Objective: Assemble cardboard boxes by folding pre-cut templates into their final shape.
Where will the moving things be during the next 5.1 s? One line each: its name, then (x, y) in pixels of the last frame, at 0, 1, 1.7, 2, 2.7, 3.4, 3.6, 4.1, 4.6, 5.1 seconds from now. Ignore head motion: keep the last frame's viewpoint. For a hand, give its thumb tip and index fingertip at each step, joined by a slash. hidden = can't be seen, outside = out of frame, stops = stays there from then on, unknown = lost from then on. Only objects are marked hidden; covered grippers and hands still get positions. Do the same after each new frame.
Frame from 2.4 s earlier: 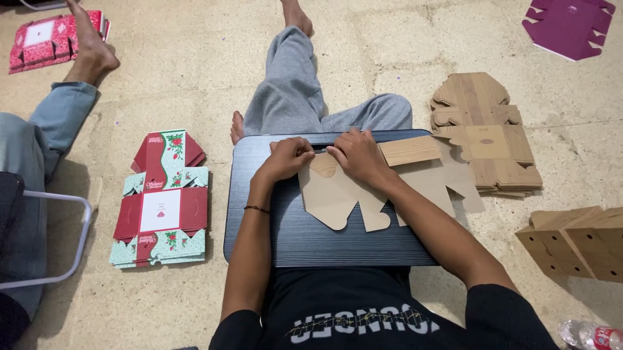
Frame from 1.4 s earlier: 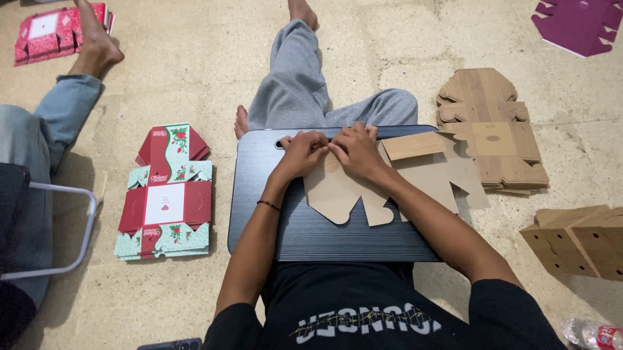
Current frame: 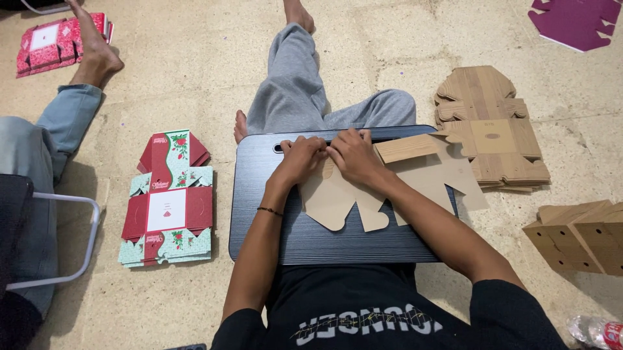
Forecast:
brown cardboard box template: (392, 183) (303, 157) (302, 161) (300, 162) (293, 151) (294, 143) (295, 141) (298, 136) (309, 129) (299, 165)
left hand: (323, 156)/(325, 155) (234, 144)/(237, 145) (299, 144)/(296, 130) (365, 182)/(363, 162) (351, 150)/(348, 153) (340, 152)/(341, 155) (342, 154)/(342, 154) (341, 156)/(343, 159) (349, 187)/(347, 146) (330, 167)/(327, 161)
right hand: (326, 148)/(335, 154) (384, 196)/(368, 155) (365, 157)/(369, 129) (371, 159)/(384, 138) (365, 147)/(360, 142) (349, 146)/(344, 143) (347, 147)/(347, 146) (351, 149)/(351, 149) (362, 141)/(363, 140) (353, 164)/(362, 148)

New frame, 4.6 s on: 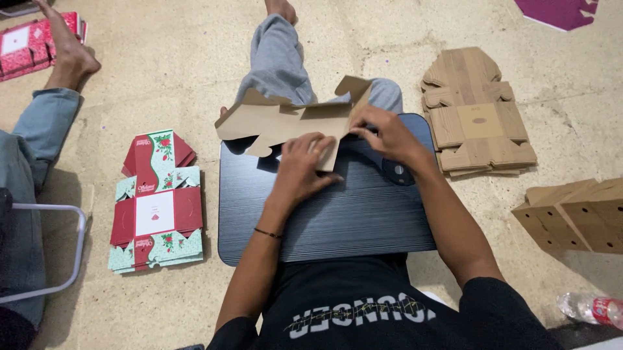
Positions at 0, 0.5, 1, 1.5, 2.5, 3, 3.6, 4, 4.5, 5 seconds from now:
brown cardboard box template: (295, 122) (286, 159) stops
left hand: (338, 178)/(334, 137) (319, 159)/(316, 153) (317, 161)/(316, 152) (328, 182)/(324, 165) (338, 192)/(320, 176) (330, 197)/(308, 181) (336, 197)/(313, 180) (332, 199)/(304, 182) (308, 206)/(295, 183) (308, 203)/(285, 182)
right hand: (350, 131)/(351, 130) (342, 156)/(350, 138) (338, 147)/(334, 131) (336, 169)/(339, 153) (334, 168)/(344, 165) (344, 166)/(349, 159) (341, 166)/(348, 160) (343, 166)/(334, 145) (321, 170)/(317, 167) (305, 186)/(290, 180)

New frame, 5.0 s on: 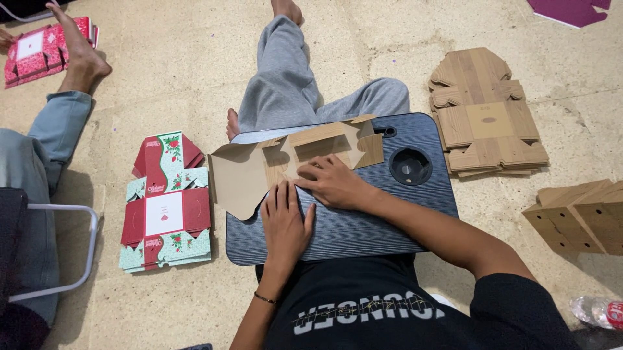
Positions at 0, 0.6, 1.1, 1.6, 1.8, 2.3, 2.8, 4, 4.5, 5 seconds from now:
brown cardboard box template: (294, 162) (297, 158) (296, 155) (296, 158) (295, 160) (301, 158) (299, 161) (301, 166) (313, 168) (323, 168)
left hand: (315, 205)/(292, 185) (316, 198)/(278, 181) (316, 203)/(284, 183) (315, 208)/(286, 186) (307, 208)/(278, 189) (303, 205)/(277, 183) (303, 203)/(280, 183) (240, 199)/(242, 195) (245, 193)/(245, 188) (283, 203)/(262, 180)
right hand: (312, 189)/(296, 183) (307, 187)/(299, 183) (303, 191)/(295, 181) (297, 192)/(302, 185) (296, 193)/(300, 187) (295, 189)/(295, 182) (295, 190)/(291, 185) (299, 195)/(305, 182) (322, 178)/(321, 175) (307, 206)/(297, 173)

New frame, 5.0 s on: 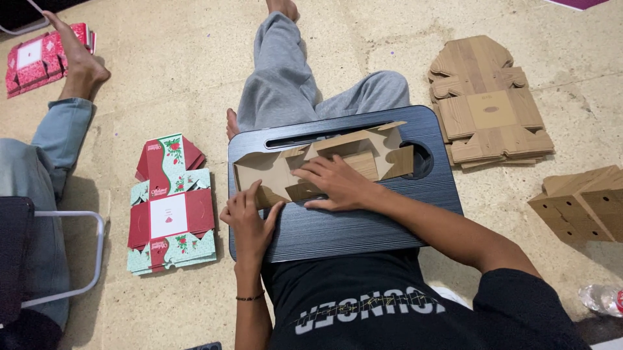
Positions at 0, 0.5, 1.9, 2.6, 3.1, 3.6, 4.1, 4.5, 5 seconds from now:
brown cardboard box template: (319, 167) (328, 162) (333, 166) (334, 162) (336, 163) (330, 163) (305, 167) (306, 176) (306, 175)
left hand: (281, 204)/(259, 181) (257, 194)/(247, 176) (283, 212)/(258, 196) (291, 209)/(256, 177) (282, 212)/(248, 160) (283, 206)/(273, 193) (282, 193)/(268, 177) (293, 195)/(298, 187) (294, 192)/(297, 188)
right hand: (305, 206)/(293, 173) (310, 188)/(297, 167) (296, 209)/(287, 187) (291, 208)/(283, 185) (299, 204)/(285, 189) (295, 199)/(299, 180) (339, 170)/(339, 169) (330, 185)/(331, 191) (328, 183)/(321, 180)

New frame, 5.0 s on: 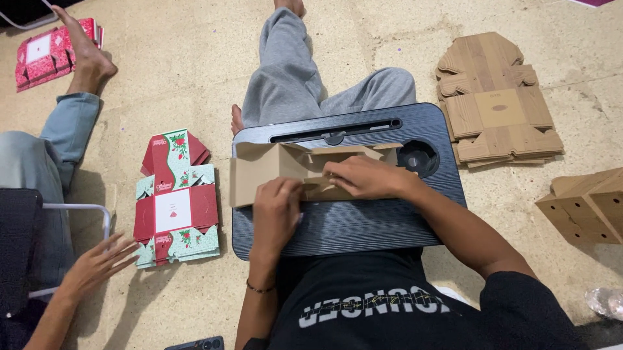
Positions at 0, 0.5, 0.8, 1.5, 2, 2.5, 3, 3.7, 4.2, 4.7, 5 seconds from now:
brown cardboard box template: (311, 173) (316, 168) (314, 167) (290, 157) (285, 158) (303, 141) (306, 155) (318, 155) stops
left hand: (299, 189)/(302, 186) (324, 186)/(333, 183) (326, 182)/(333, 186) (315, 172)/(320, 174) (321, 173)/(329, 171) (298, 178)/(310, 184) (292, 191)/(286, 176) (275, 195)/(277, 189) (300, 195)/(304, 191) (305, 195)/(306, 188) (298, 204)/(296, 201)
right hand: (333, 181)/(327, 178) (337, 178)/(333, 179) (346, 178)/(343, 178) (349, 146)/(345, 145) (333, 159)/(333, 161) (360, 114)/(365, 114) (326, 177)/(332, 175) (309, 187)/(309, 184) (309, 199)/(312, 196) (320, 173)/(318, 171) (317, 189)/(309, 173)

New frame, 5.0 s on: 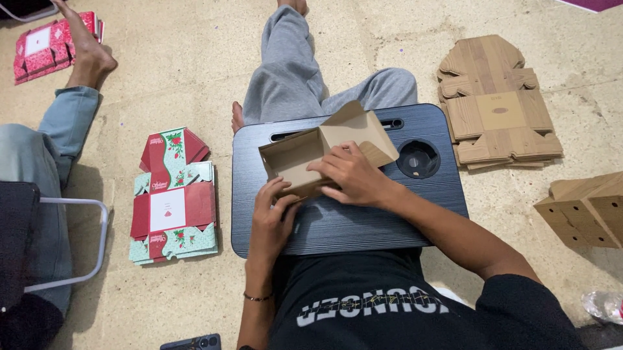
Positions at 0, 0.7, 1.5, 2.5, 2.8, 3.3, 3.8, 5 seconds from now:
left hand: (299, 201)/(298, 199) (290, 203)/(293, 202) (302, 189)/(303, 187) (304, 194)/(304, 192) (303, 193)/(305, 181) (296, 189)/(307, 173) (308, 196)/(318, 182) (276, 181)/(261, 168)
right hand: (319, 187)/(312, 171) (316, 192)/(318, 195) (319, 197)/(312, 176) (322, 174)/(323, 172) (311, 179)/(307, 178) (341, 131)/(350, 115) (379, 115)/(381, 86) (358, 127)/(356, 111)

